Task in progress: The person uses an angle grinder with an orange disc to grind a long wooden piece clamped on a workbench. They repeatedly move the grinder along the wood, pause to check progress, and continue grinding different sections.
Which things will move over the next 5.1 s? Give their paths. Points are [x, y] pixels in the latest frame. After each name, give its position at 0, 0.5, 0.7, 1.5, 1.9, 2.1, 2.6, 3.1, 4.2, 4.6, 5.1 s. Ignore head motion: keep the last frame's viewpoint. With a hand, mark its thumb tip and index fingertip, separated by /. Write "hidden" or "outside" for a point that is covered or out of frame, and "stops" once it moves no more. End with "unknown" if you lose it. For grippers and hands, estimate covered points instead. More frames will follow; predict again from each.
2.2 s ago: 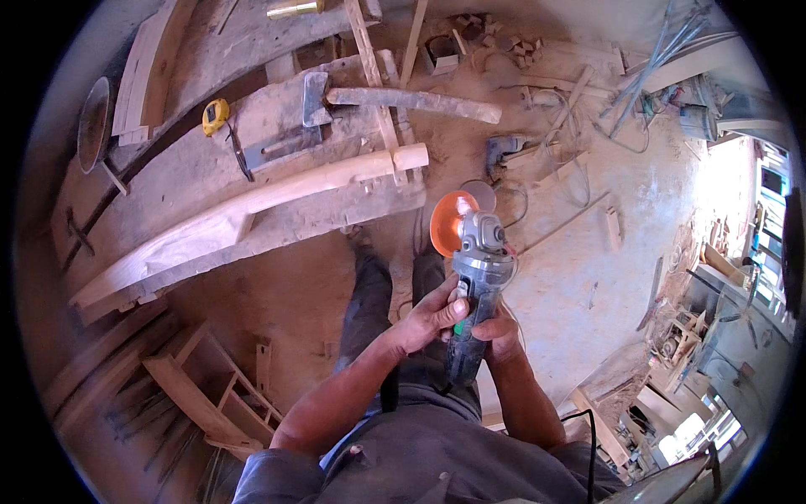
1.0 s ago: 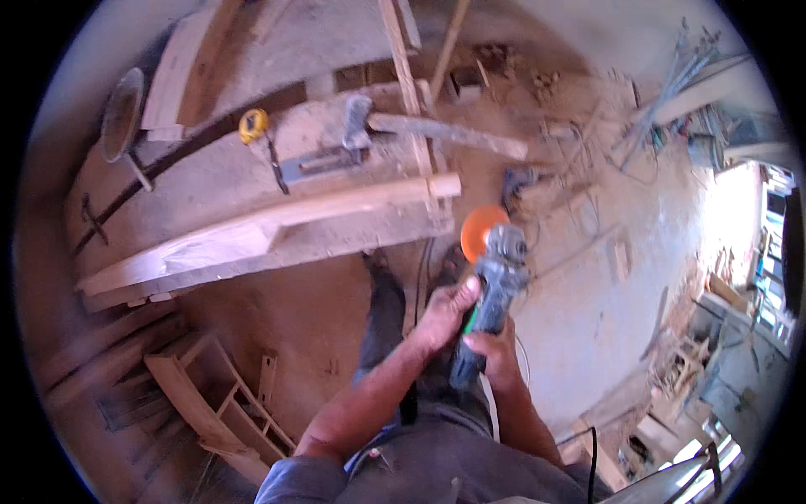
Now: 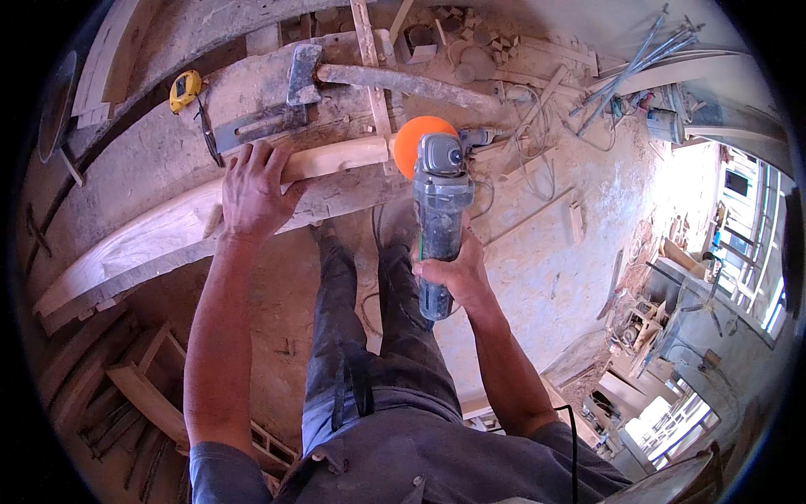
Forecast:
angle grinder with orange disc: [440, 212] [443, 211] [443, 211] [447, 206] [453, 199] [443, 199] [447, 192] [449, 198] [451, 221] [448, 219] [445, 209]
left hand: [301, 182]/[290, 146] [306, 183]/[290, 149] [306, 183]/[288, 151] [299, 184]/[288, 152] [300, 184]/[290, 153] [298, 185]/[288, 154] [299, 185]/[290, 152] [291, 183]/[288, 152] [308, 189]/[292, 158] stops
right hand: [418, 266]/[424, 238] [419, 260]/[424, 238] [419, 263]/[423, 244] [422, 254]/[428, 235] [428, 242]/[434, 225] [421, 248]/[427, 228] [428, 231]/[433, 217] [431, 238]/[435, 220] [428, 269]/[434, 243] [425, 268]/[434, 240] [425, 257]/[433, 231]

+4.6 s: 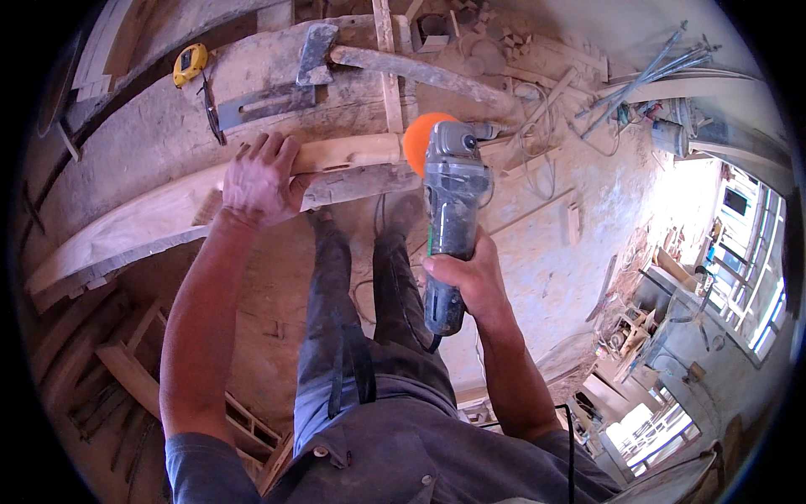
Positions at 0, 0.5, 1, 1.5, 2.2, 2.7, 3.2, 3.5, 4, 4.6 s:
long curved wooden piece: [209, 193] [209, 193] [202, 189] [202, 189] [202, 182] [200, 179] [200, 175] stops
left hand: [310, 175]/[295, 146] [311, 175]/[294, 146] [315, 176]/[295, 141] [315, 173]/[295, 138] [316, 171]/[295, 136] [317, 170]/[296, 131] [312, 168]/[291, 139] [292, 160]/[288, 138] [282, 155]/[288, 138] [281, 156]/[289, 140]

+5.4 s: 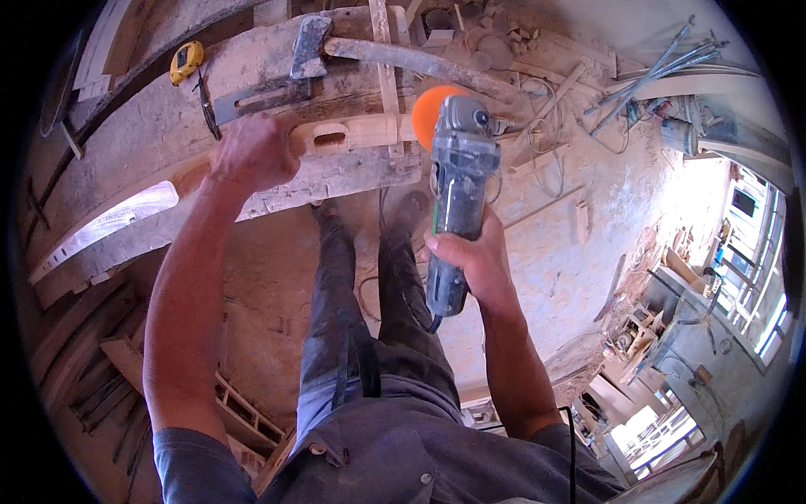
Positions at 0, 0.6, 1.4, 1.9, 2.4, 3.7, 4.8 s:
angle grinder with orange disc: [460, 192] [450, 203] [454, 205] [451, 197] [457, 203] [455, 211] [473, 218]
long curved wooden piece: [198, 173] [199, 181] [207, 187] [211, 195] [211, 196] [209, 180] [213, 187]
left hand: [281, 152]/[289, 133] [285, 153]/[293, 132] [286, 159]/[292, 138] [289, 161]/[294, 142] [290, 164]/[295, 152] [277, 160]/[280, 138] [278, 167]/[282, 153]
right hand: [431, 241]/[438, 216] [424, 252]/[432, 229] [427, 252]/[436, 229] [429, 238]/[438, 213] [429, 250]/[439, 224] [426, 267]/[434, 230] [440, 271]/[448, 235]

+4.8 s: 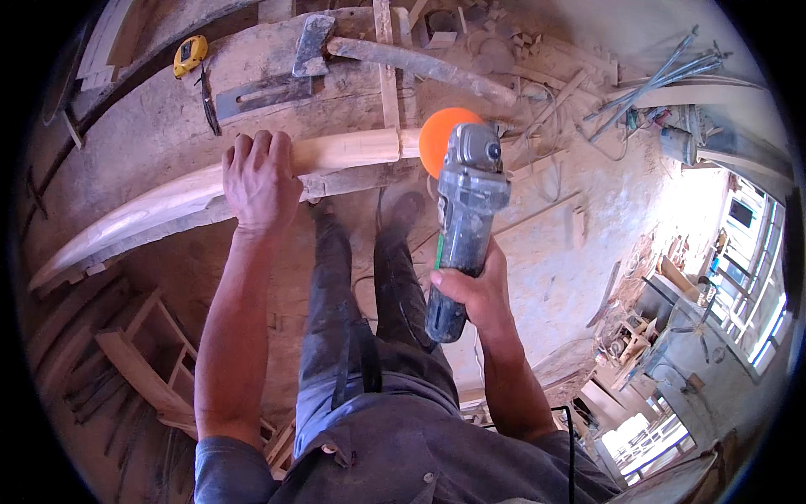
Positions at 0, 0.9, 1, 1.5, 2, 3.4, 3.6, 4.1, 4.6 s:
angle grinder with orange disc: [467, 220] [469, 231] [460, 229] [457, 230] [465, 218] [466, 233] [458, 239] [465, 231] [465, 233]
long curved wooden piece: [212, 183] [214, 194] [217, 198] [217, 201] [215, 203] [218, 205] [221, 208] [223, 211] [229, 218]
left hand: [277, 164]/[281, 151] [283, 167]/[285, 162] [285, 173]/[286, 168] [286, 176]/[287, 168] [288, 186]/[293, 170] [293, 186]/[294, 177] [294, 187]/[293, 178] [294, 189]/[295, 181] [304, 201]/[301, 188]
right hand: [433, 272]/[442, 237] [438, 280]/[446, 247] [434, 285]/[442, 251] [431, 286]/[440, 254] [440, 272]/[445, 233] [437, 293]/[446, 258] [434, 296]/[442, 263] [440, 288]/[449, 254] [441, 286]/[447, 253]

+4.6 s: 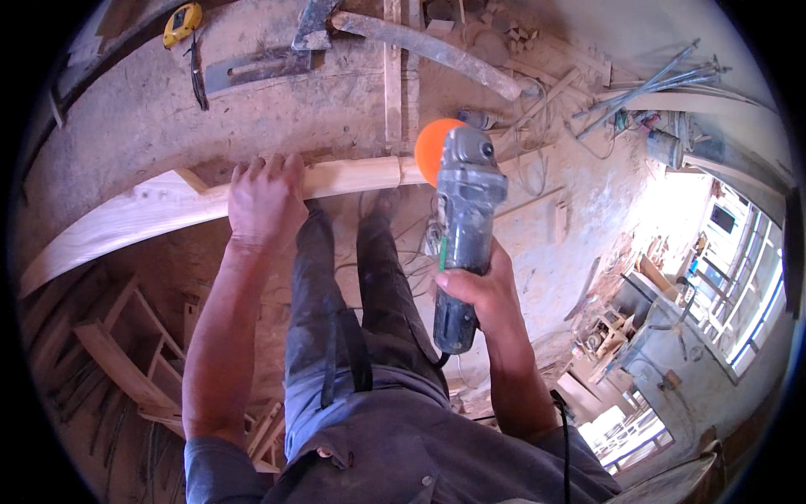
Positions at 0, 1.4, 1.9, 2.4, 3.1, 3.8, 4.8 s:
angle grinder with orange disc: [466, 223] [451, 226] [490, 214] [452, 203] [462, 205] [455, 226] [452, 223]
long curved wooden piece: [212, 202] [214, 205] [207, 173] [208, 179] [213, 181] [216, 195] [214, 189]
left hand: [292, 184]/[290, 170] [290, 186]/[294, 175] [285, 159]/[294, 132] [290, 163]/[291, 127] [293, 168]/[291, 128] [297, 187]/[292, 146] [292, 179]/[292, 137]
right hand: [441, 278]/[445, 243] [433, 276]/[439, 244] [462, 268]/[469, 234] [429, 260]/[434, 223] [434, 264]/[440, 226] [431, 281]/[436, 243] [429, 276]/[434, 241]

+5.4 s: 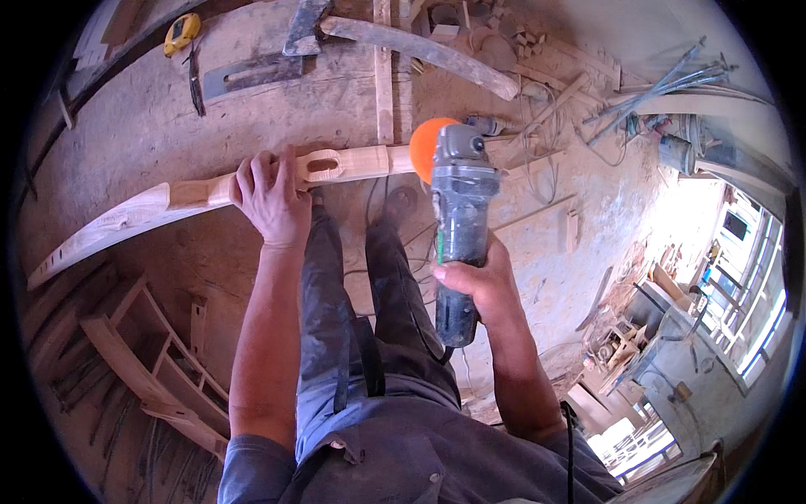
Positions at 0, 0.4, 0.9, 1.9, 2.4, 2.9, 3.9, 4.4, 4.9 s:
angle grinder with orange disc: [462, 218] [465, 226] [454, 226] [463, 228] [466, 227] [443, 213] [451, 199] [452, 190] [453, 179]
long curved wooden piece: [214, 192] [210, 188] [210, 188] [207, 184] [202, 181] [188, 156] [177, 165] [178, 143] [183, 135]
left hand: [291, 187]/[289, 145] [295, 178]/[291, 140] [284, 171]/[289, 146] [279, 171]/[287, 139] [283, 162]/[287, 138] [276, 148]/[275, 138] [277, 153]/[279, 139] [251, 154]/[257, 141] [265, 123]/[268, 113]
right hand: [438, 269]/[443, 235] [434, 278]/[439, 249] [424, 281]/[429, 245] [431, 279]/[440, 248] [431, 276]/[438, 242] [412, 268]/[427, 229] [421, 250]/[432, 219] [420, 251]/[432, 212] [420, 236]/[432, 200]

